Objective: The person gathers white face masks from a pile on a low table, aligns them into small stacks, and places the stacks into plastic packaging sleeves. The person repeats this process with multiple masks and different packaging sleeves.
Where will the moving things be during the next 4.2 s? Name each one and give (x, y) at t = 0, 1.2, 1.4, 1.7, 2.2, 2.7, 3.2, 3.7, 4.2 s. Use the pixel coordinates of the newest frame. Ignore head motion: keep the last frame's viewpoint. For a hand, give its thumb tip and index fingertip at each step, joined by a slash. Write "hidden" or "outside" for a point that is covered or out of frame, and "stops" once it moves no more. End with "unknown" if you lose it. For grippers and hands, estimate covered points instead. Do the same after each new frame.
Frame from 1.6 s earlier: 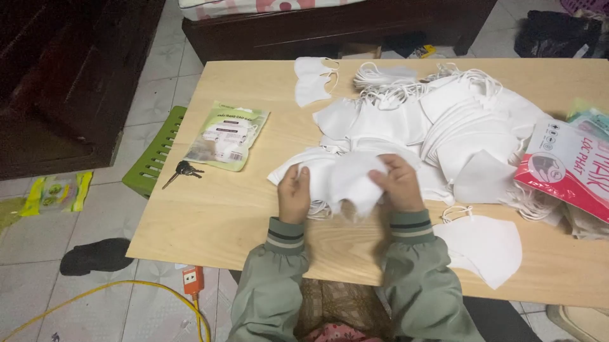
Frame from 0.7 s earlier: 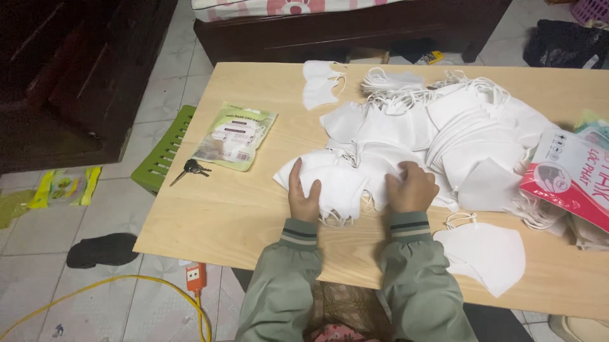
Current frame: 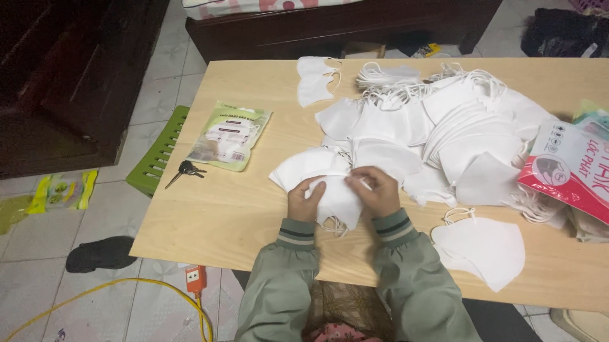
white face mask: (381, 160) (381, 164) (371, 166) (339, 193) (341, 195) (340, 194) (339, 194) hidden hidden
white face mask: hidden hidden hidden hidden (378, 162) (376, 161) (373, 162) (362, 175) (340, 200)
left hand: (321, 182)/(322, 176) (313, 181)/(315, 173) (306, 178)/(316, 173) (316, 183)/(315, 174) (319, 184)/(317, 175) (318, 182)/(317, 174) (316, 182)/(315, 175) (306, 177)/(316, 175) (315, 182)/(313, 176)
right hand: (346, 180)/(350, 170) (406, 158)/(411, 159) (394, 163)/(398, 161) (361, 172)/(369, 165) (391, 173)/(402, 160) (392, 172)/(398, 168) (390, 169)/(390, 170) (386, 164)/(392, 160) (386, 175)/(397, 161)

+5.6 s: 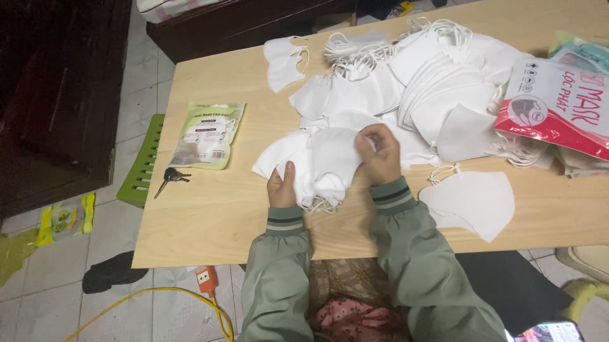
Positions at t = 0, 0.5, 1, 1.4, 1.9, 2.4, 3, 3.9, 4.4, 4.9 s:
stack of white face masks: (320, 184) (323, 183) (326, 176) (317, 171) (331, 182) (251, 218) (254, 217) (260, 209) (263, 209) (251, 205)
white face mask: hidden (352, 133) (368, 122) (324, 158) (330, 173) hidden hidden hidden hidden hidden
left hand: (288, 161)/(292, 161) (300, 169)/(286, 155) (310, 170)/(284, 149) (295, 165)/(284, 151) (332, 180)/(299, 147) (237, 209)/(227, 188) (239, 213)/(231, 196) (247, 209)/(220, 203) (250, 210)/(216, 204) (230, 214)/(218, 206)
right hand: (357, 136)/(361, 131) (359, 138)/(370, 124) (388, 129)/(386, 119) (348, 144)/(345, 141) (336, 152)/(341, 127) (307, 177)/(307, 160) (297, 191)/(298, 174) (324, 156)/(323, 154) (291, 190)/(285, 183) (306, 178)/(302, 173)

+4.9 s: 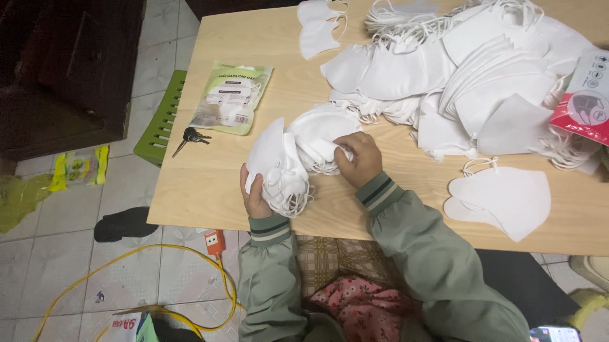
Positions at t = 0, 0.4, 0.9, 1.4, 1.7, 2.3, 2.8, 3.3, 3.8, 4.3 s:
stack of white face masks: (279, 169) (296, 173) (304, 188) (337, 218) (357, 221) (347, 205) (334, 196) (345, 181) (345, 210) (338, 199)
left hand: (258, 175)/(244, 166) (275, 172)/(248, 162) (287, 184)/(260, 168) (309, 181)/(306, 174) (360, 234)/(347, 179) (332, 195)/(328, 167) (323, 191)/(315, 176) (335, 211)/(329, 191) (345, 201)/(336, 182) (316, 179)/(324, 175)
right hand: (339, 148)/(336, 142) (329, 155)/(326, 151) (345, 178)/(334, 163) (364, 224)/(364, 200) (362, 218)/(372, 188) (361, 223)/(379, 184) (365, 209)/(379, 179) (374, 198)/(384, 176) (356, 206)/(358, 186) (366, 192)/(365, 173)

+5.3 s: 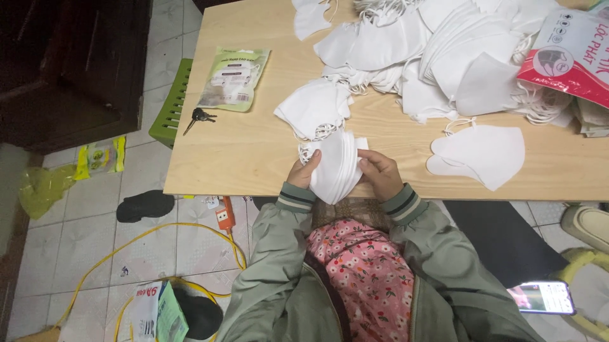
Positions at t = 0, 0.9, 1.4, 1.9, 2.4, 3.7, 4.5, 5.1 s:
left hand: (315, 147)/(323, 147) (315, 146)/(323, 146) (318, 146)/(324, 147) (316, 148)/(323, 149) (318, 148)/(323, 148) (320, 149)/(324, 148) (320, 148)/(326, 148) (339, 167)/(328, 149)
right hand: (362, 160)/(354, 151) (361, 160)/(355, 149) (360, 163)/(357, 151) (359, 162)/(358, 147) (356, 165)/(356, 148) (354, 167)/(353, 150) (356, 175)/(358, 155) (352, 170)/(369, 133)

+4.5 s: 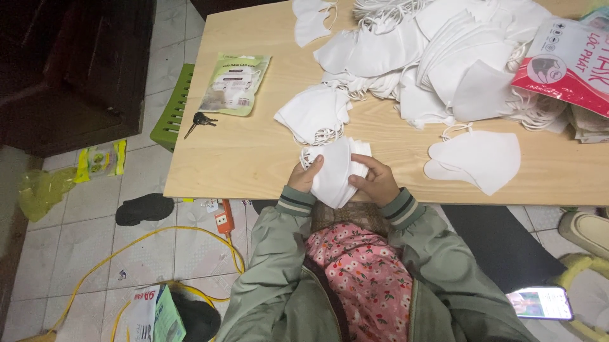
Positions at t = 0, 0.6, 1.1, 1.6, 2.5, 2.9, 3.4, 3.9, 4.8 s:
stack of white face masks: (336, 171) (338, 171) (333, 167) (300, 164) (387, 174) (431, 151) (422, 159) (361, 186) (354, 186)
red and white plastic mask sleeve: (564, 65) (564, 65) (599, 72) (414, 98) (339, 149) (337, 158) (332, 160) (319, 167) (317, 170)
left hand: (320, 151)/(326, 151) (338, 170)/(328, 152) (327, 167)/(322, 149) (296, 164)/(303, 153) (348, 179)/(327, 153) (397, 177)/(379, 140) (360, 175)/(359, 167) (357, 179)/(347, 171) (341, 189)/(343, 182)
right hand: (355, 179)/(357, 158) (352, 173)/(368, 137) (595, 95)/(587, 86) (434, 140)/(429, 118) (387, 173)/(394, 162) (435, 156)/(455, 140) (431, 162)/(431, 144) (366, 183)/(366, 170) (349, 187)/(357, 162)

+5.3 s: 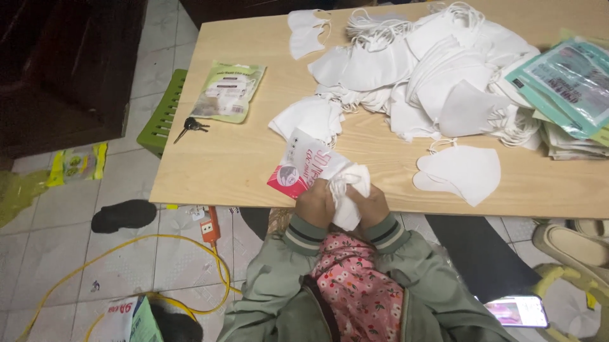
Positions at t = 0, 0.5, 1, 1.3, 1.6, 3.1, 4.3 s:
stack of white face masks: (348, 192) (335, 188) (339, 168) (332, 180) (331, 208) (257, 66) (257, 66)
red and white plastic mask sleeve: (306, 166) (311, 166) (326, 155) (319, 170) (322, 210) (255, 66) (255, 66)
white face mask: hidden hidden hidden hidden (302, 122) (356, 137) (324, 164)
left hand: (326, 188)/(327, 188) (350, 206)/(346, 212) (327, 203)/(325, 208) (334, 215)/(327, 213) (309, 224)/(302, 208) (346, 146)/(320, 126) (301, 163)/(301, 155)
right hand: (344, 185)/(346, 185) (330, 199)/(333, 192) (352, 208)/(350, 198) (331, 192)/(329, 182) (334, 186)/(330, 174) (371, 158)/(372, 150) (344, 169)/(344, 169)

